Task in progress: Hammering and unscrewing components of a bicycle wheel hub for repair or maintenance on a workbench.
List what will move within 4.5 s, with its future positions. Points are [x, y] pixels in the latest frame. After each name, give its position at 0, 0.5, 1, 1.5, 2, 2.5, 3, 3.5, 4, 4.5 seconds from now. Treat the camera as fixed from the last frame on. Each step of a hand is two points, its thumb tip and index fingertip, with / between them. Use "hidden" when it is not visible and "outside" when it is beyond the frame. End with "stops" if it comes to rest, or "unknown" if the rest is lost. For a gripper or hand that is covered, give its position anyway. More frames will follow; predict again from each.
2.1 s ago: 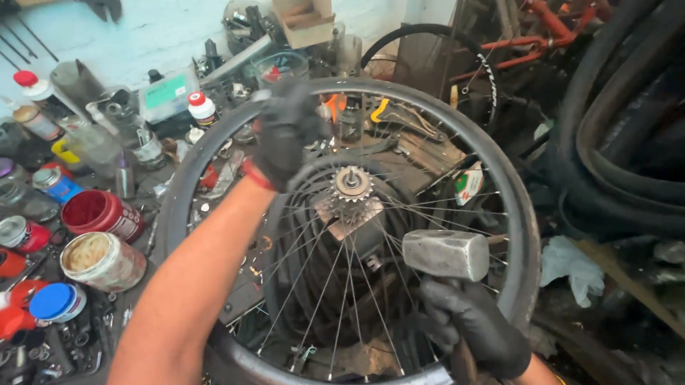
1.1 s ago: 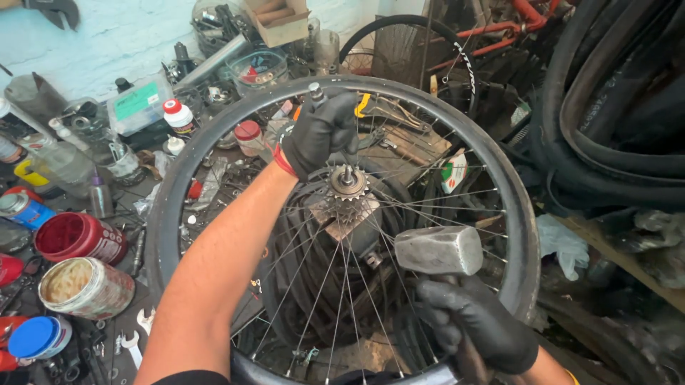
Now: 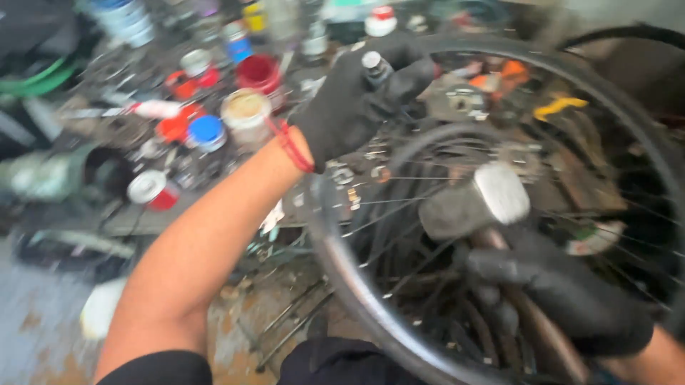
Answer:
small sledge hammer: [489, 237] [197, 192] [215, 190] stops
blue-handled screwdriver: [380, 83] [92, 195] [101, 220] [199, 130] [671, 174] [612, 135] [607, 135] [598, 118] [580, 106] [671, 137]
left hand: [425, 66]/[418, 78] [132, 178]/[126, 173] [123, 205]/[124, 202] [223, 130]/[205, 107] [504, 153]/[514, 133] [511, 145]/[523, 134] [504, 141]/[516, 138] [505, 140]/[520, 135] [491, 132]/[510, 131] [490, 133]/[526, 128]
right hand: [517, 302]/[529, 318] [194, 188]/[212, 197] [216, 187]/[213, 179] [226, 152]/[218, 65] [659, 148]/[646, 143] [572, 136]/[593, 121] [581, 129]/[603, 115] [581, 116]/[593, 98] [541, 129]/[545, 98] [620, 129]/[636, 124]

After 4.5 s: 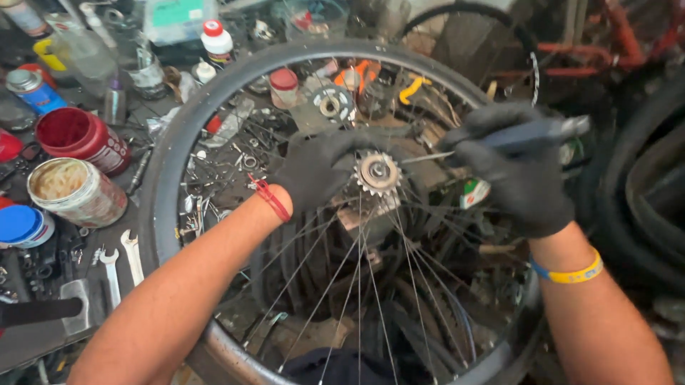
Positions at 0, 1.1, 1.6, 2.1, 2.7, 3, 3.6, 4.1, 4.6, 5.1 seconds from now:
blue-handled screwdriver: [487, 145] [445, 196] [448, 181] [436, 128] [426, 163] [419, 156] [445, 171] [511, 163] [429, 138] [428, 132]
left hand: [345, 160]/[376, 147] [350, 175]/[367, 149] [353, 184]/[366, 150] [345, 203]/[365, 154] [370, 204]/[375, 152] [369, 198]/[376, 160] [365, 201]/[373, 152] [356, 191]/[378, 150] [375, 204]/[380, 150] [369, 201]/[377, 153]
right hand: [448, 143]/[457, 137] [417, 181]/[429, 170] [420, 159]/[430, 159] [402, 130]/[418, 114] [397, 152]/[410, 147] [389, 145]/[405, 139] [402, 166]/[419, 157] [471, 149]/[468, 151] [399, 129]/[413, 127] [393, 130]/[411, 121]

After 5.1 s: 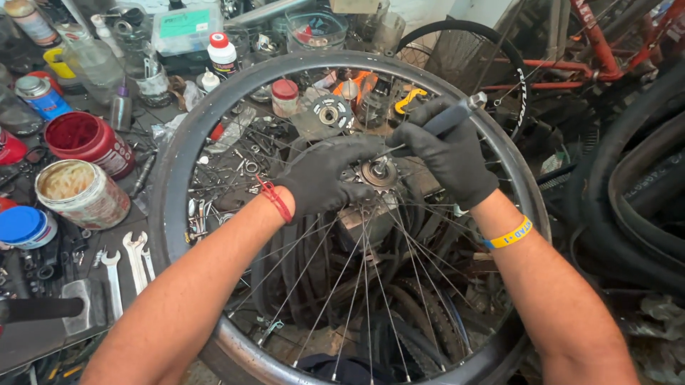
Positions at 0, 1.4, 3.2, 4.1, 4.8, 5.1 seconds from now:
blue-handled screwdriver: [427, 130] [369, 120] [426, 55] [434, 153] [522, 96] [429, 181]
left hand: [372, 198]/[379, 152] [373, 198]/[369, 149] [376, 203]/[376, 154] [376, 201]/[376, 152] [364, 203]/[373, 154] [376, 168]/[376, 147]
right hand: [394, 129]/[411, 121] [355, 116]/[368, 115] [410, 20]/[408, 50] [440, 115]/[414, 144] [476, 101]/[476, 131] [392, 171]/[403, 172]

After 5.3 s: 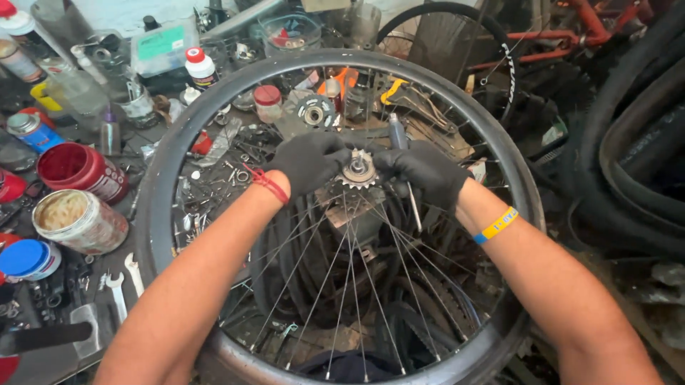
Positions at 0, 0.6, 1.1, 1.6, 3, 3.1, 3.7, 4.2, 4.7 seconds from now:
blue-handled screwdriver: [406, 169] [383, 134] [388, 152] [393, 167] [387, 141] [383, 129] [397, 155] [404, 156] [383, 140]
left hand: [355, 157]/[349, 152] [355, 169]/[355, 146] [360, 170]/[359, 158] [363, 166]/[361, 148] [352, 168]/[357, 147] [353, 171]/[355, 145] [353, 160]/[349, 148] [356, 163]/[349, 157] [347, 164]/[347, 151]
right hand: [370, 164]/[378, 173] [355, 150]/[361, 154] [367, 166]/[369, 164] [365, 180]/[368, 170] [372, 159]/[367, 153] [363, 150]/[355, 144] [367, 164]/[368, 160] [374, 164]/[374, 161] [359, 153]/[358, 146]

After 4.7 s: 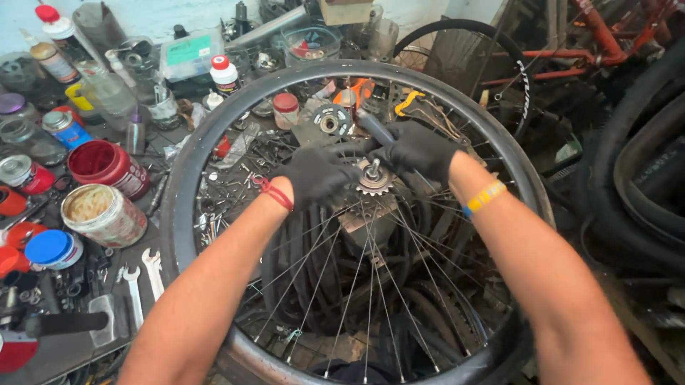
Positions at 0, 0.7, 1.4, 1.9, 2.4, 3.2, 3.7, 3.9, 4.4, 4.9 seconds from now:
blue-handled screwdriver: [395, 149] [402, 150] [410, 171] [407, 156] [398, 149] [410, 181] [412, 180] [409, 177] stops
left hand: [359, 170]/[359, 158] [372, 170]/[366, 158] [367, 159]/[366, 149] [360, 168]/[353, 157] [364, 171]/[364, 153] [373, 159]/[368, 149] [371, 161]/[367, 150] [368, 176]/[369, 162] [374, 172]/[372, 161] [372, 163]/[368, 151]
right hand: [371, 160]/[370, 154] [380, 157]/[377, 149] [381, 174]/[382, 167] [372, 169]/[374, 163] [377, 159]/[376, 159] [382, 181]/[383, 174] [384, 185]/[382, 175] [379, 184]/[378, 174] [379, 180]/[380, 169] [383, 171]/[387, 167]

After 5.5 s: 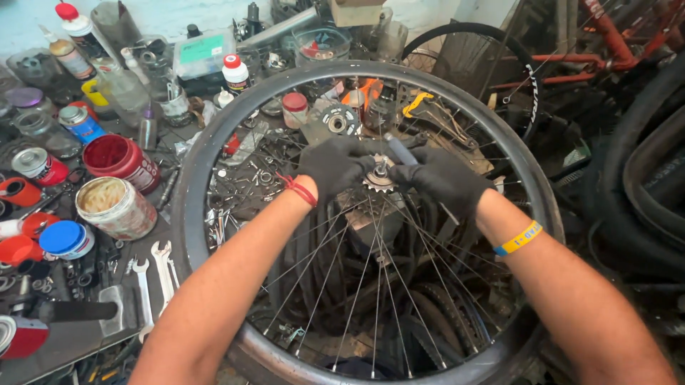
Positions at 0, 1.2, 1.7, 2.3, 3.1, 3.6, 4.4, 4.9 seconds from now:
blue-handled screwdriver: [418, 173] [416, 178] [425, 174] [418, 173] [408, 158] [412, 159] [424, 154] [422, 152]
left hand: [378, 162]/[376, 148] [382, 161]/[380, 151] [380, 163]/[373, 155] [382, 163]/[377, 154] [382, 174]/[384, 156] [376, 167]/[377, 151] [384, 162]/[376, 154] [381, 163]/[370, 169]
right hand: [388, 173]/[393, 172] [386, 176]/[390, 178] [395, 175]/[396, 169] [392, 172]/[396, 178] [377, 173]/[379, 169] [385, 170]/[386, 166] [389, 159]/[398, 154] [383, 162]/[388, 157]

